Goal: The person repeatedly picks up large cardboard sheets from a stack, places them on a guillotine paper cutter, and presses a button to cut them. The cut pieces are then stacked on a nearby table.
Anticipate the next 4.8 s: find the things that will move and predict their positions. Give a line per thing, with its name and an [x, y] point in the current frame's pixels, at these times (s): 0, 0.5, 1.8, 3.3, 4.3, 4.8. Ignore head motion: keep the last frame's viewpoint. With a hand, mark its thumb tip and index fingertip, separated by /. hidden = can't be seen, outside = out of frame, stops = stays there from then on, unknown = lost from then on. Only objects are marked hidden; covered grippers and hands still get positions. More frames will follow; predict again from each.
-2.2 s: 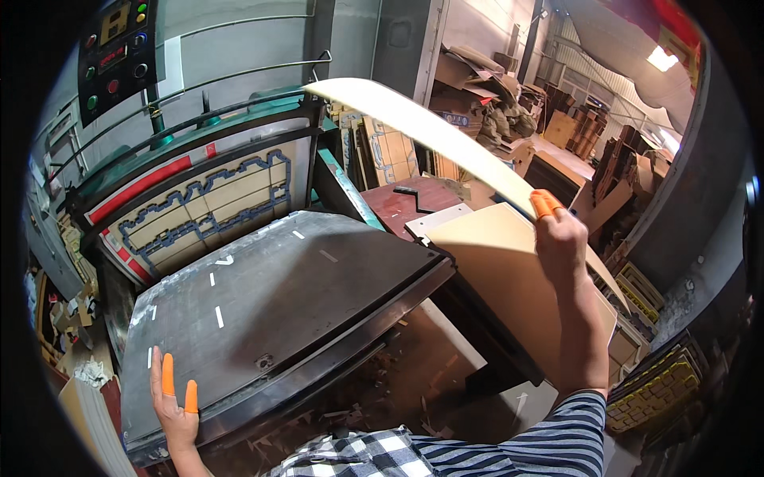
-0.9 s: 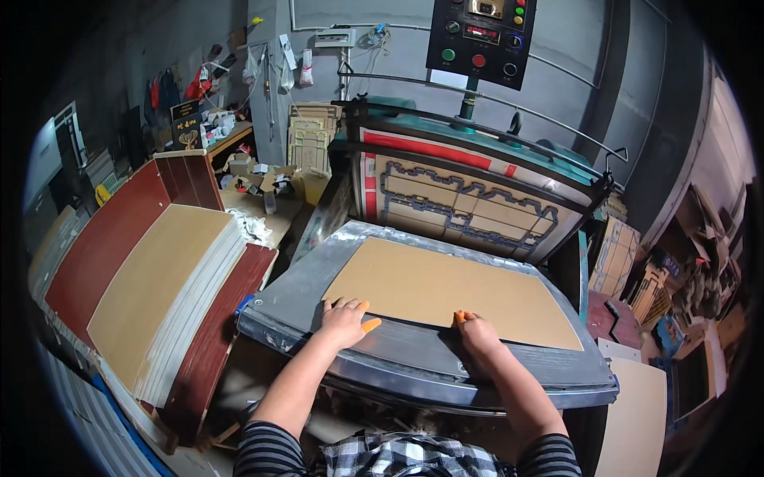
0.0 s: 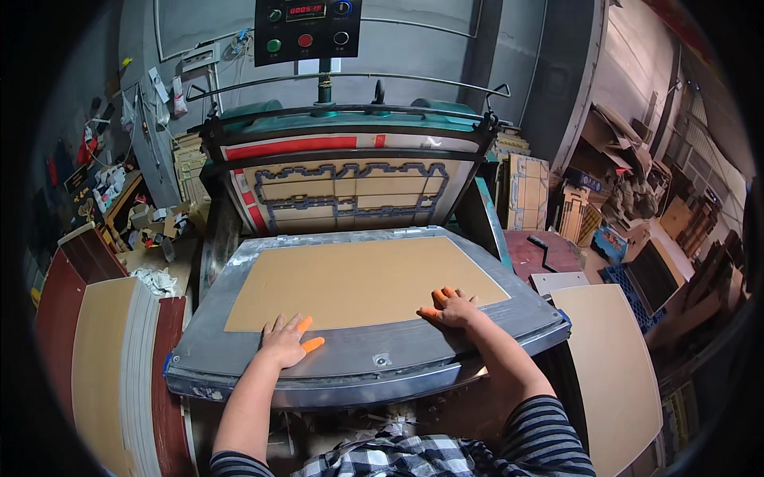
large brown cardboard sheet: [362, 281] [363, 281] [345, 284] hidden [374, 257] [359, 320]
left hand: [322, 342]/[307, 318] [357, 344]/[340, 316] [368, 345]/[348, 319] [412, 367]/[418, 354] [324, 321]/[314, 299] [306, 379]/[278, 340]
right hand: [420, 312]/[436, 294] [420, 312]/[436, 298] [356, 72]/[350, 42] [579, 411]/[608, 387] [498, 282]/[509, 249] [461, 369]/[468, 333]

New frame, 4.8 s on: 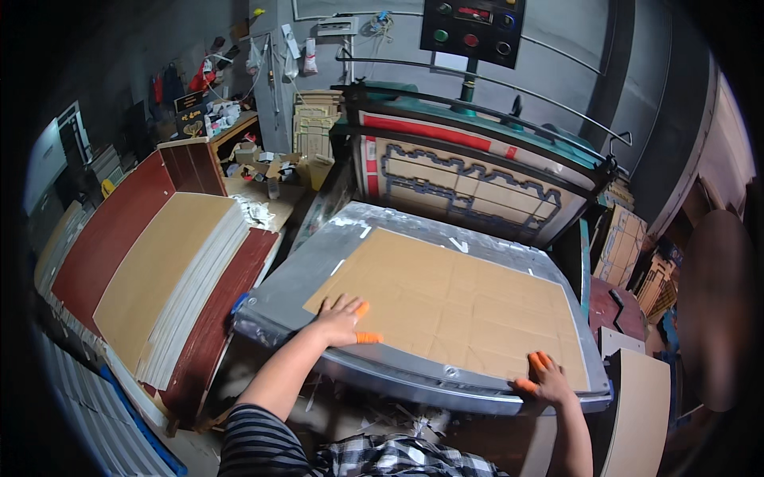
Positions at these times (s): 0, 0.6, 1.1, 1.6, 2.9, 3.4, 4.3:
large brown cardboard sheet: [451, 305] [410, 323] [104, 281] [146, 276] [159, 266] stops
large brown cardboard sheet: [640, 415] hidden hidden hidden [659, 442] [574, 313] [439, 287]
left hand: [376, 343]/[363, 300] [287, 261]/[302, 260] [78, 370]/[70, 348] [152, 338]/[149, 332] [447, 318]/[457, 299] [463, 334]/[483, 289] [372, 299]/[366, 282]
right hand: [515, 386]/[533, 356] [539, 385]/[535, 368] [210, 243]/[193, 229] [248, 381]/[239, 365] [641, 461]/[644, 465] [588, 389]/[595, 369] [475, 352]/[473, 334]

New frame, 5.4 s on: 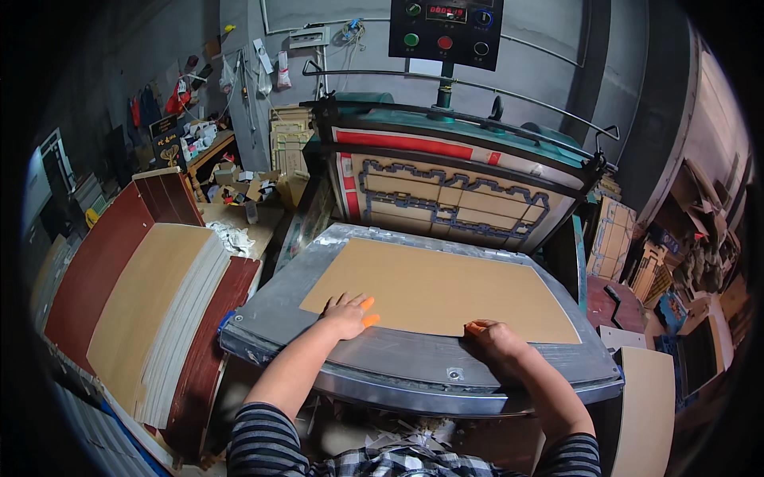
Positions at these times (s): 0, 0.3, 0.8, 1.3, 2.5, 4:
large brown cardboard sheet: [439, 290] [448, 290] [463, 289] [438, 286] [523, 273] hidden
left hand: [372, 321]/[369, 300] [376, 319]/[366, 298] [372, 320]/[363, 297] [414, 353]/[402, 323] [399, 278]/[400, 256] [462, 381]/[468, 356]
right hand: [472, 343]/[475, 338] [456, 350]/[466, 324] [450, 347]/[463, 326] [468, 313]/[473, 297] [483, 243]/[475, 198] [503, 428]/[509, 421]

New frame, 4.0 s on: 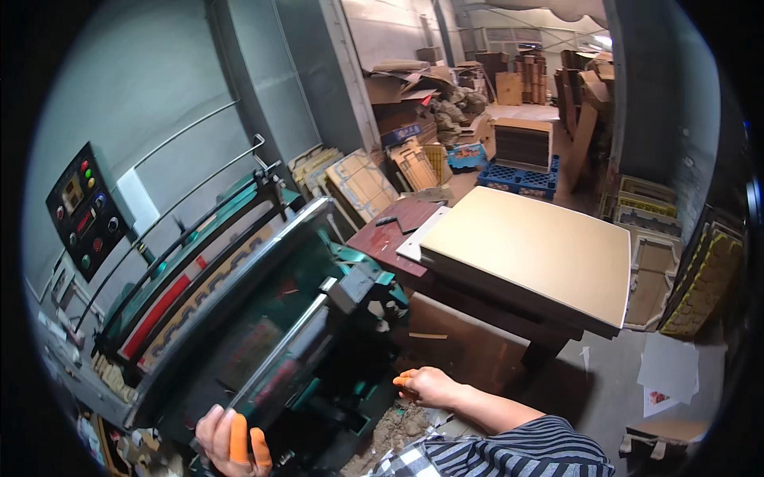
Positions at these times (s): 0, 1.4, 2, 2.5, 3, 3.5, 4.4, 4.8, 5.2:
large brown cardboard sheet: [531, 250] [531, 250] [531, 250] [531, 250] [531, 250] [531, 250] [520, 247] [427, 205] [268, 378]
left hand: [254, 433]/[232, 420] outside unknown
right hand: [404, 395]/[402, 387] [325, 407]/[300, 404] unknown

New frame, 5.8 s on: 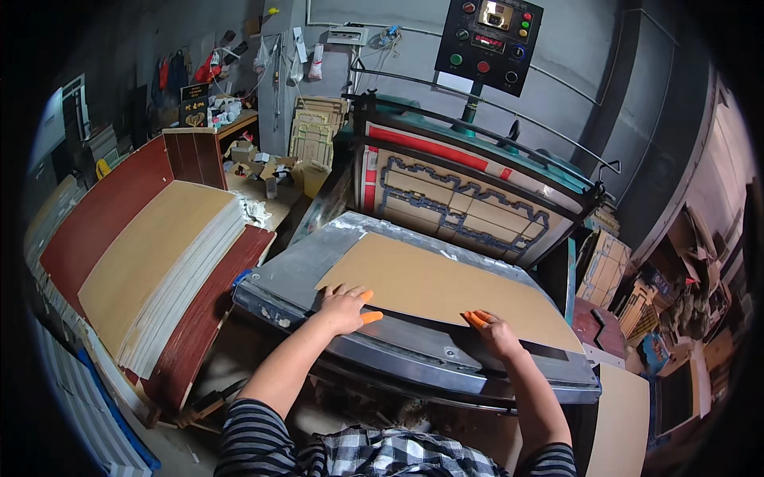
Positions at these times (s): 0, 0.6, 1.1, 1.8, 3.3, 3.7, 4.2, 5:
large brown cardboard sheet: [448, 290] [440, 285] [456, 287] [445, 273] hidden hidden hidden [438, 334]
left hand: [379, 316]/[369, 291] [379, 307]/[364, 288] [446, 340]/[442, 315] [453, 347]/[447, 322] [504, 313]/[510, 303] [497, 339]/[506, 330] [546, 282]/[554, 263] [376, 410]/[383, 366]
right hand: [481, 328]/[474, 315] [467, 331]/[480, 316] [464, 338]/[478, 321] [512, 105]/[515, 81] [581, 416]/[594, 404] [526, 409]/[538, 402] [526, 422]/[535, 416] [495, 406]/[525, 380]

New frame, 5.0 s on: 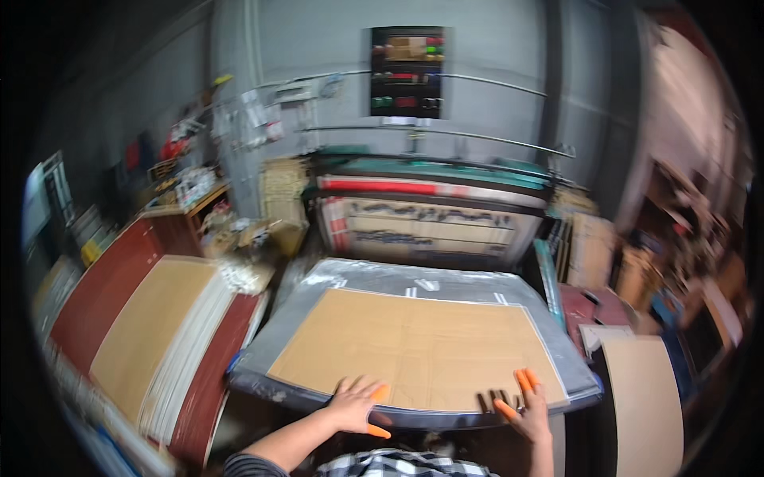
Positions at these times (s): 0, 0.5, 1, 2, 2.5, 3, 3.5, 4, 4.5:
large brown cardboard sheet: [420, 352] [382, 346] [179, 269] [142, 339] [135, 344] [137, 350] [157, 346] [149, 348] [150, 340]
left hand: [383, 434]/[382, 392] [325, 374]/[340, 354] [129, 274]/[143, 260] [147, 372]/[144, 364] [154, 356]/[149, 353] [169, 378]/[149, 360] [124, 402]/[120, 405] [114, 393]/[106, 394] [101, 376]/[95, 375]
right hand: [496, 406]/[519, 375] [488, 425]/[487, 397] [353, 326]/[325, 299] [281, 438]/[270, 426] [326, 439]/[317, 429] [324, 437]/[323, 432] [336, 437]/[340, 436] [328, 441]/[334, 436] [320, 443]/[319, 434]

